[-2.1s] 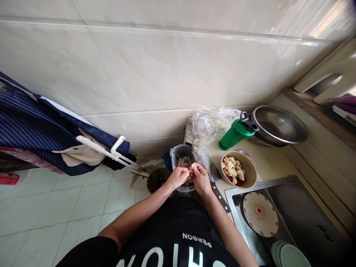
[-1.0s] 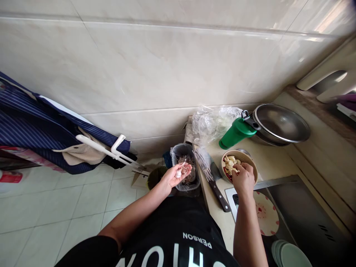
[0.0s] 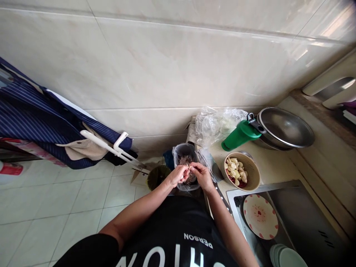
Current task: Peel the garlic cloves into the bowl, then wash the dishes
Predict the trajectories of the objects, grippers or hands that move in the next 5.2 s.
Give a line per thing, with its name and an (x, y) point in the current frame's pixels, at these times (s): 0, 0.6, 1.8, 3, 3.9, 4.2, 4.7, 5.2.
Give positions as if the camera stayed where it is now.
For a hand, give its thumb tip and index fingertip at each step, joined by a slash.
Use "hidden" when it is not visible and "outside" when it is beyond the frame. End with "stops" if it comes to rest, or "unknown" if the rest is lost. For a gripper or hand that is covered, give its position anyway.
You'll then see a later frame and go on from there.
garlic clove: (189, 168) (189, 170) (193, 167) (189, 169) (196, 163) (190, 167) (189, 168) (193, 167)
right hand: (191, 168)/(189, 167) (191, 169)/(188, 170) (197, 164)/(197, 165) (190, 169)/(190, 169) (198, 163)/(195, 163) (193, 167)/(192, 167) (191, 169)/(189, 168) (195, 165)/(193, 168)

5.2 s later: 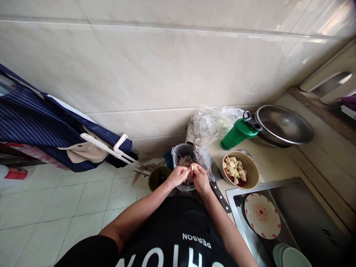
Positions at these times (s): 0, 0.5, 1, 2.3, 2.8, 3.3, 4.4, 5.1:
garlic clove: (192, 167) (195, 164) (237, 162) hidden hidden hidden hidden hidden
left hand: (189, 170)/(185, 178) (186, 167)/(182, 174) (188, 173)/(186, 169) (192, 167)/(191, 173) (191, 169)/(187, 177) (190, 170)/(186, 176) (188, 171)/(185, 178) (191, 169)/(190, 171)
right hand: (193, 165)/(191, 167) (199, 164)/(196, 162) (233, 161)/(233, 160) (191, 169)/(190, 161) (191, 169)/(189, 169) (191, 169)/(188, 169) (191, 170)/(187, 170) (193, 169)/(193, 167)

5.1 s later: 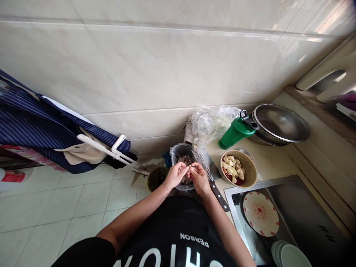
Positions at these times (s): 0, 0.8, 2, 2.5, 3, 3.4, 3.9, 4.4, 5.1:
steel cleaver with black handle: (209, 173) (206, 169) (174, 184) (181, 183) (184, 181) (202, 171) (206, 170) stops
garlic clove: (189, 167) (182, 169) hidden hidden hidden (179, 168) (184, 168) (186, 167) (188, 164)
right hand: (191, 168)/(191, 167) (213, 188)/(213, 175) (196, 197)/(186, 181) (201, 197)/(191, 182) (198, 196)/(193, 180) (205, 183)/(209, 176) (208, 183)/(212, 176) (194, 172)/(194, 167) (189, 165)/(186, 166)

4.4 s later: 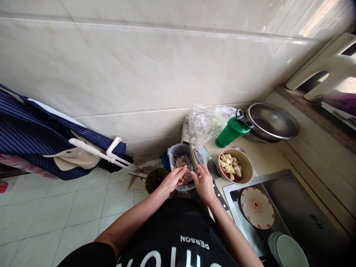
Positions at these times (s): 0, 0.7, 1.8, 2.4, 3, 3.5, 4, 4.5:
garlic clove: (185, 168) (187, 164) (188, 166) (194, 161) (189, 165) (186, 167) (190, 166) (192, 164)
left hand: (187, 168)/(189, 174) (187, 165)/(187, 172) (187, 164)/(186, 172) (186, 166)/(179, 174) (189, 167)/(189, 168) (185, 168)/(187, 171) (184, 167)/(185, 168) (183, 165)/(185, 163)
right hand: (193, 172)/(193, 167) (189, 165)/(185, 166) (189, 165)/(189, 166) (199, 160)/(196, 160) (191, 167)/(191, 165) (189, 169)/(190, 166) (193, 165)/(191, 164) (195, 167)/(195, 163)

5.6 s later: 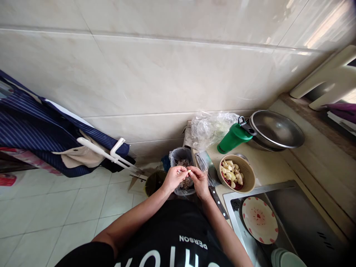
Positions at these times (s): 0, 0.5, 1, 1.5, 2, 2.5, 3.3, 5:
garlic clove: (189, 171) (191, 170) (193, 170) (192, 170) (190, 171) (189, 170) (230, 169) hidden
garlic clove: hidden hidden hidden hidden hidden hidden (181, 176) (194, 178)
left hand: (190, 172)/(188, 174) (188, 174)/(186, 175) (185, 170)/(188, 171) (190, 172)/(190, 174) (188, 173)/(188, 177) (187, 171)/(187, 174) (183, 166)/(184, 172) (189, 172)/(190, 173)
right hand: (190, 172)/(188, 169) (193, 170)/(191, 168) (196, 169)/(195, 166) (192, 172)/(192, 167) (191, 173)/(189, 169) (191, 173)/(190, 169) (229, 168)/(229, 167) (195, 175)/(196, 176)

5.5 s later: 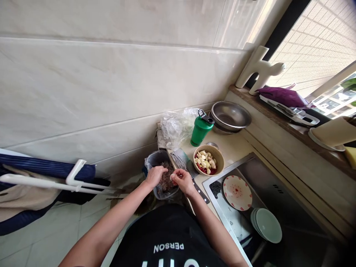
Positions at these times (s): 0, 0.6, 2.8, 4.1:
steel cleaver with black handle: (185, 168) (185, 168) (150, 182) (154, 182)
right hand: (171, 175)/(174, 176) (171, 175)/(174, 177) (172, 196)/(167, 181) (174, 197)/(168, 183)

